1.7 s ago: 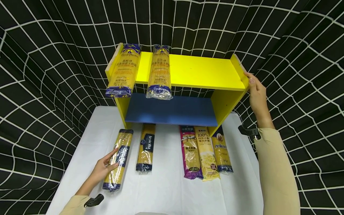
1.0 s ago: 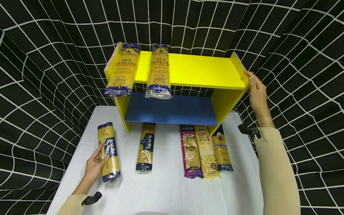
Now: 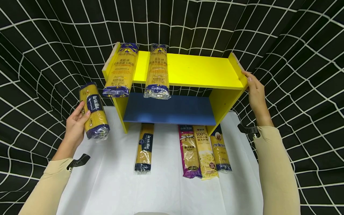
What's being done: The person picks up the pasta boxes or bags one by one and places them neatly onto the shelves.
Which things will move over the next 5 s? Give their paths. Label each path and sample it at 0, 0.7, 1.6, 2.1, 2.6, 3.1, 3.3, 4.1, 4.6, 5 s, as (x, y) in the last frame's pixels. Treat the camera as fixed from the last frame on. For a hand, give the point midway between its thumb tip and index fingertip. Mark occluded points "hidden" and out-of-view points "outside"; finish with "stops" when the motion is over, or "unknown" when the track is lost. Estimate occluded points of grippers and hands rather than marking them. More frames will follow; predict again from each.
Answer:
La Sicilia spaghetti bag with blue ends: (94, 111) (83, 84) (110, 57) (133, 50) (153, 47) (182, 57) (188, 63) (197, 73) (199, 75) (200, 75)
left hand: (90, 106) (76, 77) (105, 44) (131, 36) (152, 34) (182, 44) (189, 51) (200, 63) (203, 67) (204, 69)

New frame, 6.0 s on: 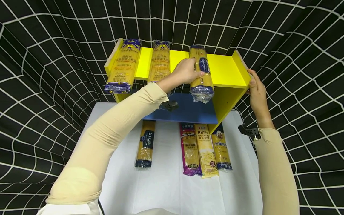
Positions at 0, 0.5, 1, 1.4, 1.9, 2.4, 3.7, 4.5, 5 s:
La Sicilia spaghetti bag with dark navy ends: (146, 143) (146, 143) (146, 143) (146, 143) (146, 143) (146, 144) (147, 142) (157, 148) (169, 153)
left hand: (204, 67) (206, 61) (207, 118) (174, 151) (150, 139) (151, 140) (152, 139) (163, 145) (176, 150)

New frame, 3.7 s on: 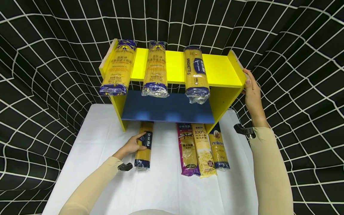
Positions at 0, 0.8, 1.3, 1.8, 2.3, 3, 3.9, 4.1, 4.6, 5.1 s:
La Sicilia spaghetti bag with dark navy ends: (144, 144) (155, 150) (166, 155) (180, 153) (191, 148) (196, 142) (214, 131) (219, 125) (231, 105) (232, 90)
left hand: (149, 140) (161, 146) (174, 150) (186, 149) (195, 144) (201, 135) (221, 119) (226, 113) (238, 92) (238, 83)

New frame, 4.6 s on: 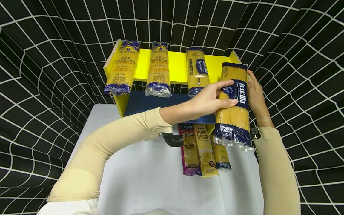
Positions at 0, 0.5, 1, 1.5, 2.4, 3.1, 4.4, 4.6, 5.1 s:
La Sicilia spaghetti bag with dark navy ends: (233, 104) (234, 90) (229, 86) (225, 79) (224, 78) (223, 79) (229, 77) (230, 77) (233, 75)
left hand: (240, 92) (240, 83) (237, 82) (233, 78) (232, 83) (234, 97) (236, 96) (237, 96) (241, 96)

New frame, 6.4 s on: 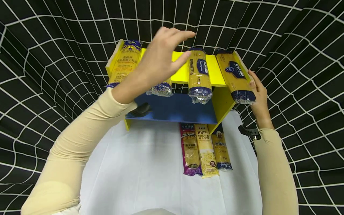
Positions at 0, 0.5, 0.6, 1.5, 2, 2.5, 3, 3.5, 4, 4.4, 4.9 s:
left hand: (196, 43) (121, 45) (117, 52) (114, 64) stops
right hand: (254, 76) (254, 76) (254, 76) (254, 77) (236, 112) (206, 141) (195, 148) (192, 148) stops

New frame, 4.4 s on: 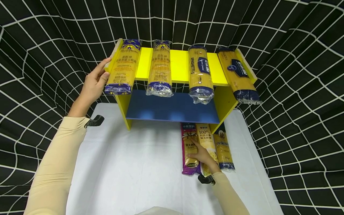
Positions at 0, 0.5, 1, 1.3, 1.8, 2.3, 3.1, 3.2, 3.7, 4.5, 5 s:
magenta-edged spaghetti bag: (190, 149) (190, 149) (190, 150) (189, 151) (180, 153) (169, 156) (165, 144) (165, 141) (168, 127) (167, 117) (167, 117)
right hand: (193, 146) (194, 147) (194, 148) (193, 148) (183, 152) (173, 155) (170, 142) (170, 140) (173, 126) (172, 117) (170, 117)

